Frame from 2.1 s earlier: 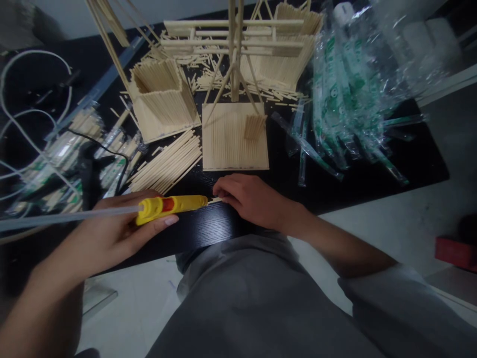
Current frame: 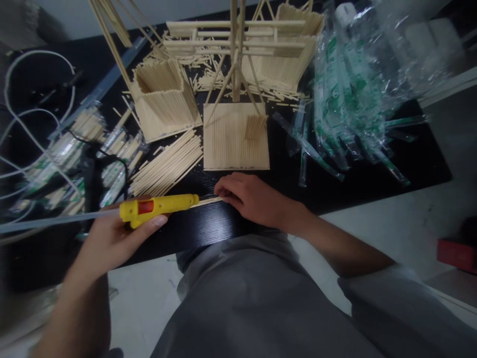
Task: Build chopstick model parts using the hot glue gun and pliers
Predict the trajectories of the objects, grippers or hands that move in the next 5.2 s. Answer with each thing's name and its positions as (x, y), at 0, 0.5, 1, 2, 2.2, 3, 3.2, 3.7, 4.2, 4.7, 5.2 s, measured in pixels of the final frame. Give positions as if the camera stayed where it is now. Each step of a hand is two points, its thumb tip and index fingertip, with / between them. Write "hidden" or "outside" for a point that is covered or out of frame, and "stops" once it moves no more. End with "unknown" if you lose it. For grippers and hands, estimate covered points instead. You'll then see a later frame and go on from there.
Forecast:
yellow hot glue gun: (157, 207) (138, 207) (152, 208) (178, 210) (180, 209) (190, 206) (188, 207) (190, 206) (189, 207) (179, 208) (187, 206)
long wooden chopstick strip: (212, 201) (211, 202) (213, 200) (220, 199) (221, 199) (226, 198) (225, 198) (226, 197) (225, 197) (220, 199) (224, 198)
left hand: (165, 218)/(163, 217) (151, 213)/(155, 212) unknown
right hand: (224, 195)/(216, 199) (226, 195)/(215, 200) (233, 197)/(223, 196) stops

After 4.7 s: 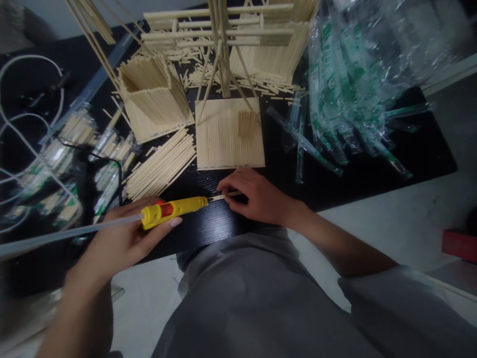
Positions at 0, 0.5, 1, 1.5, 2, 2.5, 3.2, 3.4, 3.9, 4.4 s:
yellow hot glue gun: (173, 210) (181, 207) (180, 208) (180, 208) (184, 206) (190, 205) (185, 206) (190, 205) (188, 206) (177, 208)
long wooden chopstick strip: (215, 199) (218, 198) (219, 198) (221, 196) (223, 196) (227, 195) (223, 196) (226, 195) (225, 195) (219, 196)
left hand: (173, 220)/(168, 223) (181, 218)/(175, 220) (180, 218)/(174, 220) (180, 218)/(174, 218) (185, 218)/(178, 218) (191, 216)/(181, 217) (185, 218)/(179, 216) (188, 216)/(183, 214) (188, 217)/(180, 218) (177, 219)/(172, 221)

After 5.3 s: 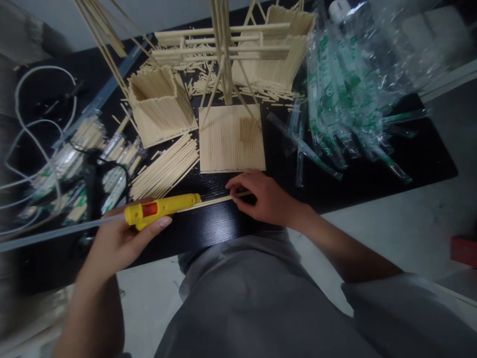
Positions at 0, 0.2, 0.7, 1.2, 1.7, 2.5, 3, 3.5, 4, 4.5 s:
yellow hot glue gun: (161, 208) (149, 205) (150, 204) (148, 201) (152, 204) (153, 201) (157, 200) (157, 198) (156, 197) (154, 195)
short wooden chopstick piece: hidden hidden hidden hidden hidden hidden hidden (194, 204) (193, 204) (190, 195)
left hand: (168, 220)/(163, 215) (162, 213)/(161, 213) (167, 212)/(161, 208) (168, 207)/(166, 212) (173, 208)/(167, 206) (173, 207)/(168, 206) (178, 207)/(171, 206) (175, 205)/(171, 204) (177, 207)/(170, 204) (173, 203)/(168, 204)

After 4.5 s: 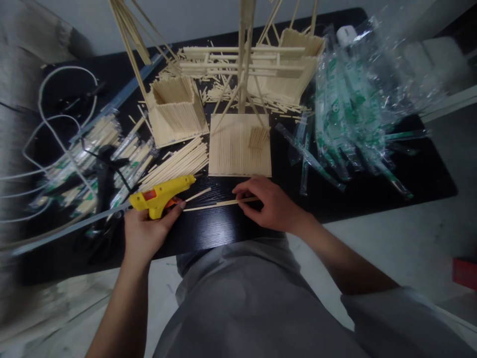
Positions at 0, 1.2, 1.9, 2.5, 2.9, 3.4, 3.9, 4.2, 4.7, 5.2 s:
yellow hot glue gun: (162, 193) (168, 207) (199, 209) (201, 208) (208, 207) (210, 206) (216, 205) (219, 204) (216, 205) (220, 203)
long wooden chopstick strip: (221, 204) (223, 203) (237, 201) (240, 200) (244, 198) (246, 197) (250, 197) stops
left hand: (180, 202)/(174, 203) (173, 212)/(171, 213) (199, 217)/(194, 219) (201, 217)/(193, 223) (209, 214)/(196, 221) (211, 214)/(200, 218) (218, 213)/(205, 217) (221, 212)/(208, 216) (217, 213)/(210, 214) (221, 212)/(215, 213)
right hand: (242, 201)/(234, 196) (251, 198)/(245, 194) (251, 198)/(244, 196) (252, 197)/(245, 196) (252, 197)/(246, 197) (265, 196)/(258, 192) stops

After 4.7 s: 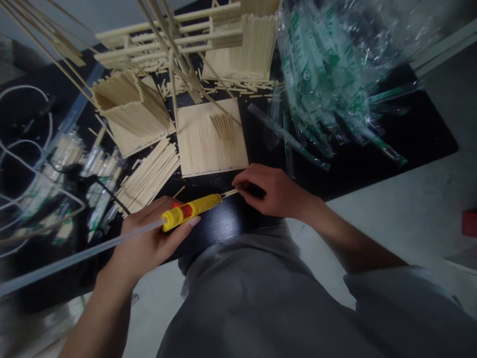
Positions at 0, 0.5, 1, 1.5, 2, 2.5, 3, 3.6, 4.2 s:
yellow hot glue gun: (191, 210) (195, 206) (196, 208) (181, 213) (163, 220) (156, 222) (162, 220) (180, 214) (192, 209)
long wooden chopstick strip: (227, 194) (230, 194) (230, 194) (219, 197) (210, 201) (208, 202) (210, 201) (219, 197) (228, 194)
left hand: (192, 218)/(186, 220) (196, 216)/(190, 218) (198, 217)/(192, 220) (182, 223)/(177, 226) (164, 230)/(161, 230) (156, 230)/(153, 228) (162, 229)/(159, 229) (181, 223)/(178, 223) (192, 219)/(188, 220)

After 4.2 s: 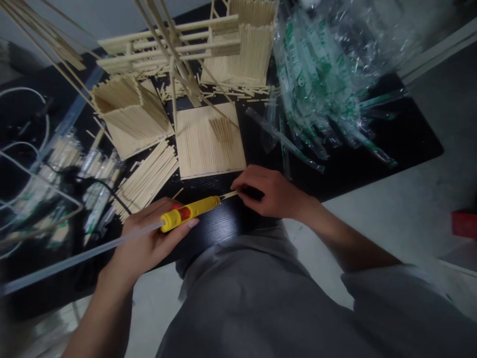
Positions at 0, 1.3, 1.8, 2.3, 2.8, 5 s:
yellow hot glue gun: (190, 211) (203, 205) (193, 208) (198, 206) (193, 209) hidden
long wooden chopstick strip: (226, 196) (235, 192) (229, 194) (232, 193) (228, 197) (198, 207)
left hand: (190, 220)/(187, 221) (205, 214)/(196, 218) (195, 217)/(188, 220) (198, 216)/(191, 219) (192, 220)/(186, 222) unknown
right hand: (242, 191)/(233, 193) (245, 191)/(233, 189) (243, 191)/(232, 190) (243, 191)/(233, 191) (232, 197)/(228, 198) (213, 204)/(205, 204)

